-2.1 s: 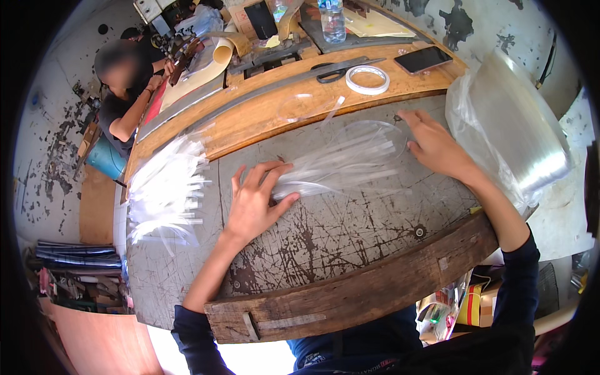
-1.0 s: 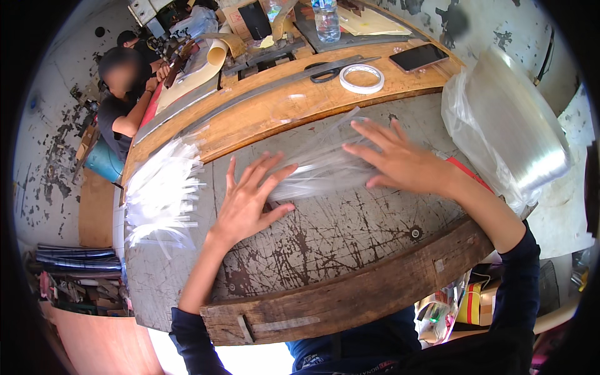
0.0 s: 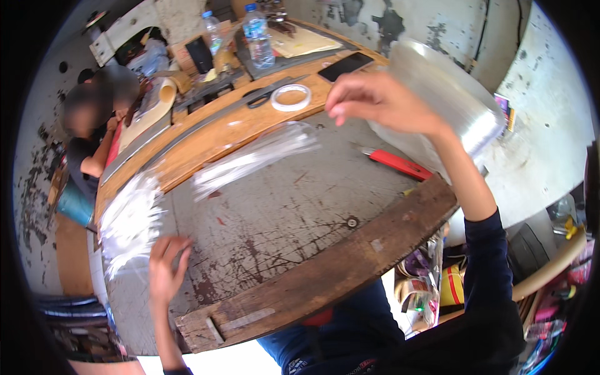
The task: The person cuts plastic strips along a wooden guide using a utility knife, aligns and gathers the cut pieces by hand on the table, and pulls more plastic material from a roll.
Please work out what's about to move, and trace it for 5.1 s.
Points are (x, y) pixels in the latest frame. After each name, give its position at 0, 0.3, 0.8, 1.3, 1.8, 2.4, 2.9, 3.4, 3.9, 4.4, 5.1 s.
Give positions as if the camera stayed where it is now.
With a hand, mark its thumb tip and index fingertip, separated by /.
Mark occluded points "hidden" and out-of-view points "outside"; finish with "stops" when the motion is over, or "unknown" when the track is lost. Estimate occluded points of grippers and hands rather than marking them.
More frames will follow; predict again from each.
long clear plastic strip: hidden hidden (467, 198) (498, 141) (338, 205) (382, 292) (423, 298) (397, 260) (376, 297) (391, 242) (378, 204)
left hand: (185, 254)/(185, 244) (158, 346)/(157, 340) (166, 368)/(168, 357) (172, 366)/(175, 356) outside/(254, 334) outside outside/(277, 367) outside/(232, 365) (234, 374)/(236, 358) (364, 326)/(354, 293) (330, 299)/(344, 302)
right hand: (343, 114)/(339, 114) (517, 139)/(508, 138) (473, 167)/(475, 160) (504, 137)/(498, 137) (355, 306)/(345, 304) (382, 351)/(331, 296) (527, 118)/(515, 100) (495, 56)/(469, 41) (418, 142)/(379, 169) (389, 209)/(345, 224) (410, 28)/(397, 25)

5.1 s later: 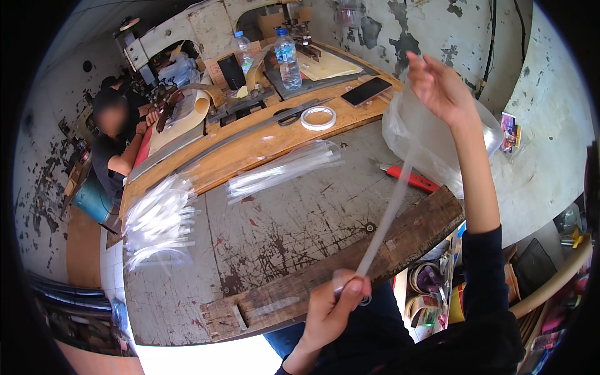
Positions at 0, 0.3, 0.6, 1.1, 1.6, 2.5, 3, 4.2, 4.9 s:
long clear plastic strip: (394, 204) (315, 238) (315, 244) (407, 282) (390, 277) (409, 298) (410, 253) (421, 293) (414, 298)
left hand: (352, 284)/(362, 290) (190, 370)/(198, 368) outside outside (201, 369)/(217, 372) (232, 340)/(250, 342) (231, 342)/(247, 343) outside (432, 324)/(435, 314)
right hand: (422, 59)/(411, 57) (425, 63)/(415, 62) (428, 104)/(411, 108) (508, 133)/(511, 136) (401, 108)/(380, 111) (499, 184)/(492, 179) (501, 43)/(484, 42) (575, 141)/(568, 132) (441, 266)/(451, 211)

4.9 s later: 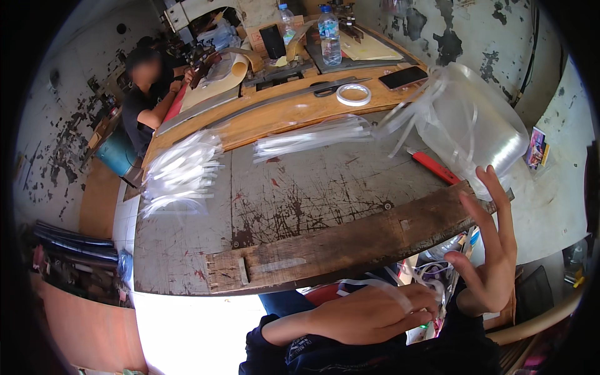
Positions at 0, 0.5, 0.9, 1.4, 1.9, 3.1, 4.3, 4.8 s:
long clear plastic strip: (412, 281) (406, 296) (391, 304) (390, 302) (382, 295) (328, 285) (321, 283) (333, 286)
left hand: (425, 312)/(430, 303) (401, 333)/(391, 329) (386, 354)/(381, 345) (385, 354)/(381, 346) (378, 325)/(361, 317) (306, 301)/(304, 277) (327, 297)/(327, 274) (300, 295)/(305, 272)
right hand: (444, 254)/(459, 197) (392, 200)/(376, 167) (385, 167)/(378, 139) (476, 49)/(473, 41) (515, 97)/(513, 91) (359, 297)/(351, 279) (346, 305)/(346, 281) (386, 295)/(380, 279)

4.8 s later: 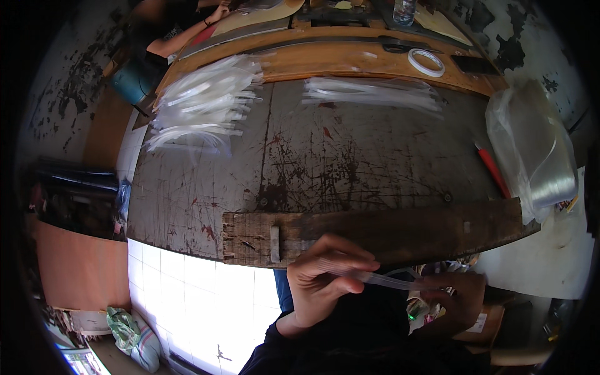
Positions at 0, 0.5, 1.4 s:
long clear plastic strip: (384, 280) (389, 279) (374, 258)
left hand: (362, 297)/(369, 264) (379, 299)/(383, 271) (377, 266)/(357, 243)
right hand: (424, 296)/(426, 278) (418, 295)/(431, 272) (382, 272)/(387, 255)

